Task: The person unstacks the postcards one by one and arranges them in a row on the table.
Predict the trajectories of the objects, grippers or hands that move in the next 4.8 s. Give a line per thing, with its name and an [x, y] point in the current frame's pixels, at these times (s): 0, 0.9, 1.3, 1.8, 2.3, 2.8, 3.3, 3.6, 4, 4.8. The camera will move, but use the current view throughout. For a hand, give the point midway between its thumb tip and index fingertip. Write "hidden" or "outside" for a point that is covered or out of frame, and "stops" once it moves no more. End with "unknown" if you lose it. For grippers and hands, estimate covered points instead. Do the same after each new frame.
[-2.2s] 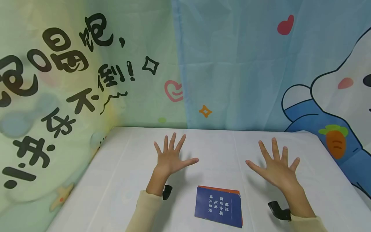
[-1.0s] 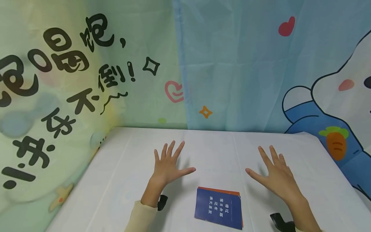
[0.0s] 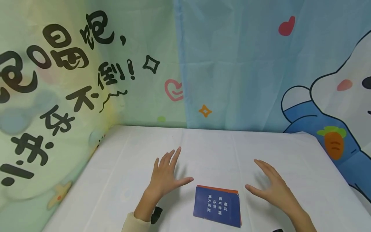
left hand: [193, 161] [198, 175] [205, 186] [208, 197] [207, 198] [208, 197] [208, 197] [208, 198] [209, 199] [211, 194]
right hand: [254, 169] [246, 184] [245, 187] [242, 189] [241, 199] [241, 197] [241, 195] stops

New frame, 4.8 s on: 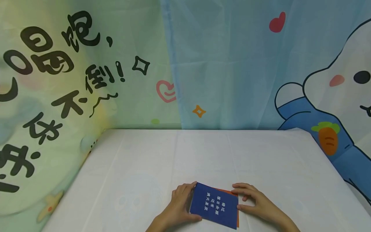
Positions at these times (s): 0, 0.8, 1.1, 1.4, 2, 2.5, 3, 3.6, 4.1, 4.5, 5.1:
blue postcard with small white text: [214, 205] [216, 196] [215, 195] [215, 194] [216, 194] [215, 191] [210, 185] [202, 179] [193, 170] [188, 165] [180, 161]
left hand: [206, 196] [206, 190] [206, 190] [206, 189] [206, 190] [205, 188] [200, 182] [193, 177] [185, 170] [180, 166] [173, 163]
right hand: [239, 195] [243, 188] [244, 186] [243, 185] [244, 185] [243, 183] [239, 177] [230, 169] [221, 161] [215, 156] [207, 152]

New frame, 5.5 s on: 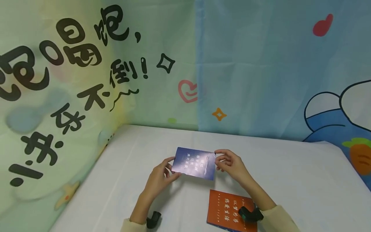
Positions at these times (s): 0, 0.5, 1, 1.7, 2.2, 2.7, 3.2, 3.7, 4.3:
blue postcard with small white text: [194, 163] [187, 161] [181, 161] [173, 162] [169, 164] stops
left hand: [186, 164] [180, 162] [173, 162] [166, 163] [163, 165] [161, 167] [161, 167] [161, 167] [163, 162]
right hand: [221, 155] [214, 153] [207, 153] [199, 155] [194, 157] [193, 159] [194, 159] [194, 159] [196, 163]

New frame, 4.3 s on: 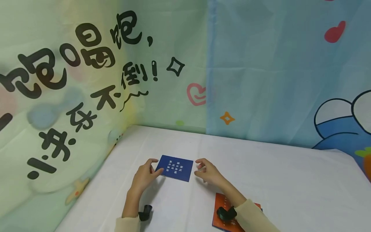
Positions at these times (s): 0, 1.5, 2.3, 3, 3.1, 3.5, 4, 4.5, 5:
left hand: [169, 163] [191, 165] [213, 185] [223, 200] [224, 201] [227, 206] [226, 209] [225, 213] [226, 214]
right hand: [202, 166] [228, 164] [238, 167] [253, 173] [254, 175] [257, 183] [258, 200] [262, 211] [261, 208]

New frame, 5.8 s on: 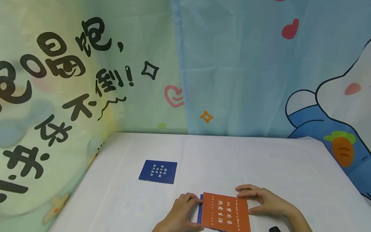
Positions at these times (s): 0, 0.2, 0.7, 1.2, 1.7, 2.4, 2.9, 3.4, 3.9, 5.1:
orange postcard: [225, 213] [225, 213] [224, 212] [224, 209] [222, 202] [213, 187] [208, 179] [200, 176] [193, 174] [193, 176]
left hand: [211, 211] [211, 211] [211, 211] [210, 207] [208, 202] [200, 189] [195, 182] [188, 179] [182, 177] [184, 179]
right hand: [248, 199] [248, 199] [248, 197] [249, 194] [247, 188] [238, 175] [233, 168] [224, 164] [217, 163] [218, 168]

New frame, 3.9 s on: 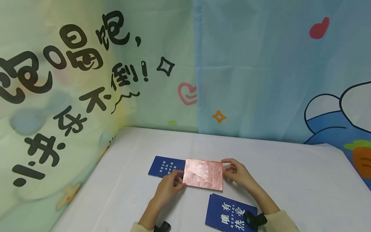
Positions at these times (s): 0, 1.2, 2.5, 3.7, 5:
left hand: [192, 177] [194, 178] [205, 183] [217, 207] [219, 213]
right hand: [228, 165] [229, 170] [237, 175] [258, 211] [258, 208]

